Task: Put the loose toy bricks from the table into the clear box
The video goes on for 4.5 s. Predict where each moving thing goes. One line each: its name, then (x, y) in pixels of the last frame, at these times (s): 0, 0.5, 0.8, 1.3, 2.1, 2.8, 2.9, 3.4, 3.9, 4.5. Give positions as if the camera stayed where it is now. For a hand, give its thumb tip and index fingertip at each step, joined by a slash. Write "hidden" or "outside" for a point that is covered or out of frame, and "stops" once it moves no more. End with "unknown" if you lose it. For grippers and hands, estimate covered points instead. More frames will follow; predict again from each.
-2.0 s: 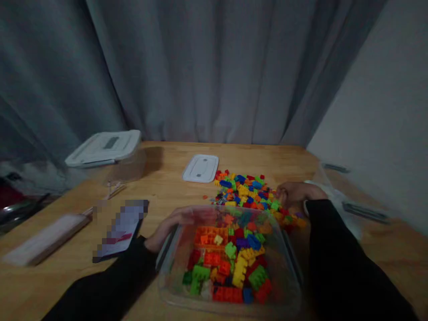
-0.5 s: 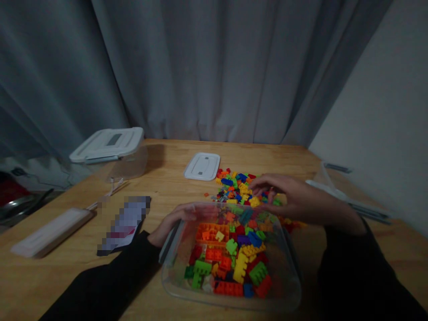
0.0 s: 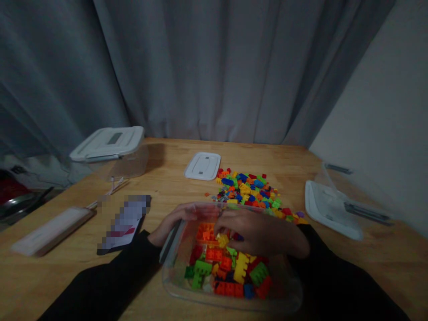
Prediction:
red toy brick: hidden hidden hidden hidden hidden hidden hidden (277, 197) (245, 215) (213, 248)
left hand: (195, 219)/(215, 206) (195, 217)/(214, 207) (195, 216)/(214, 204) (198, 213)/(219, 201) (200, 212)/(220, 203) (197, 217)/(216, 206) stops
right hand: (231, 244)/(218, 240) (226, 250)/(224, 245) (228, 239)/(226, 246) (247, 199)/(244, 201) (286, 206)/(288, 196) (288, 210)/(287, 201) (288, 211)/(288, 202) (283, 198)/(281, 190) (254, 217)/(249, 206) (217, 251)/(215, 246)

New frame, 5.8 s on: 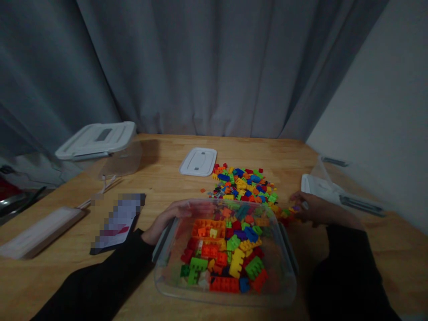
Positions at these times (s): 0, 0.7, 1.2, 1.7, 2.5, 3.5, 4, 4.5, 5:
purple toy brick: (298, 209) hidden hidden hidden hidden hidden (280, 188) hidden hidden
right hand: (295, 217)/(292, 205) (285, 198)/(277, 191) (282, 193)/(280, 195) (286, 193)/(281, 186) (282, 193)/(281, 191) (282, 194)/(282, 191) (283, 186)/(282, 182) (262, 193)/(261, 188) (254, 199)/(254, 197)

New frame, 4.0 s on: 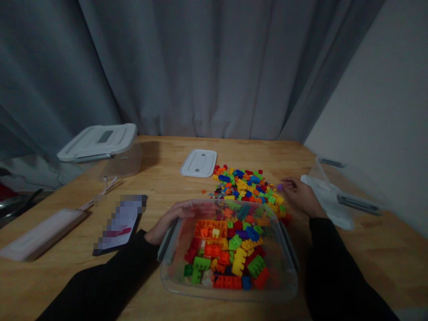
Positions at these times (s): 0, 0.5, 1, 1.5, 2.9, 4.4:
purple toy brick: (280, 188) hidden hidden hidden (256, 203) (243, 236)
right hand: (283, 186)/(282, 183) (263, 193)/(263, 188) (255, 198)/(255, 197) (254, 202)/(255, 202) (260, 202)/(258, 203) (262, 193)/(260, 194)

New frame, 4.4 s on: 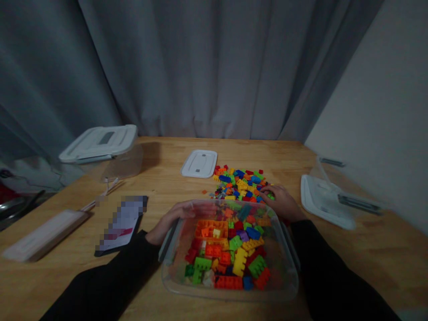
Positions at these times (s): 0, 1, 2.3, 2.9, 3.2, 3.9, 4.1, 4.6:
small green toy brick: hidden hidden (262, 199) (254, 210) (246, 223) stops
right hand: (262, 193)/(261, 194) (260, 193)/(259, 192) (260, 192)/(259, 188) (258, 211)/(258, 205) (257, 208)/(256, 203) (273, 183)/(272, 183) (271, 187)/(268, 186) (267, 184)/(265, 182)

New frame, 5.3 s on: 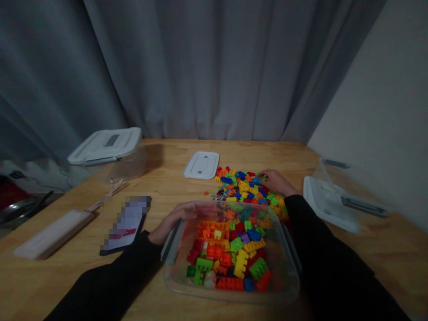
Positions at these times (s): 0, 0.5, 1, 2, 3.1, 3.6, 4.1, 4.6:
long light blue toy brick: hidden hidden hidden (255, 180) (255, 176) (244, 181) (231, 216) (232, 225)
right hand: (259, 181)/(257, 177) (260, 182)/(257, 178) (259, 183)/(255, 178) (259, 181)/(254, 176) (259, 174)/(253, 169) (248, 182)/(241, 174) (232, 216)/(220, 210) (234, 218)/(220, 217)

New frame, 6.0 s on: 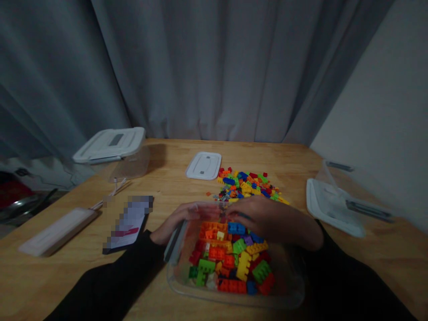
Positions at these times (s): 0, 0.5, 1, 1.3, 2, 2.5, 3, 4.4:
right hand: (236, 217)/(226, 219) (273, 175)/(269, 176) (280, 195)/(282, 194) (285, 205)/(282, 195) (287, 205)/(282, 195) (289, 204)/(282, 195) (290, 202)/(283, 194) (293, 189)/(285, 185)

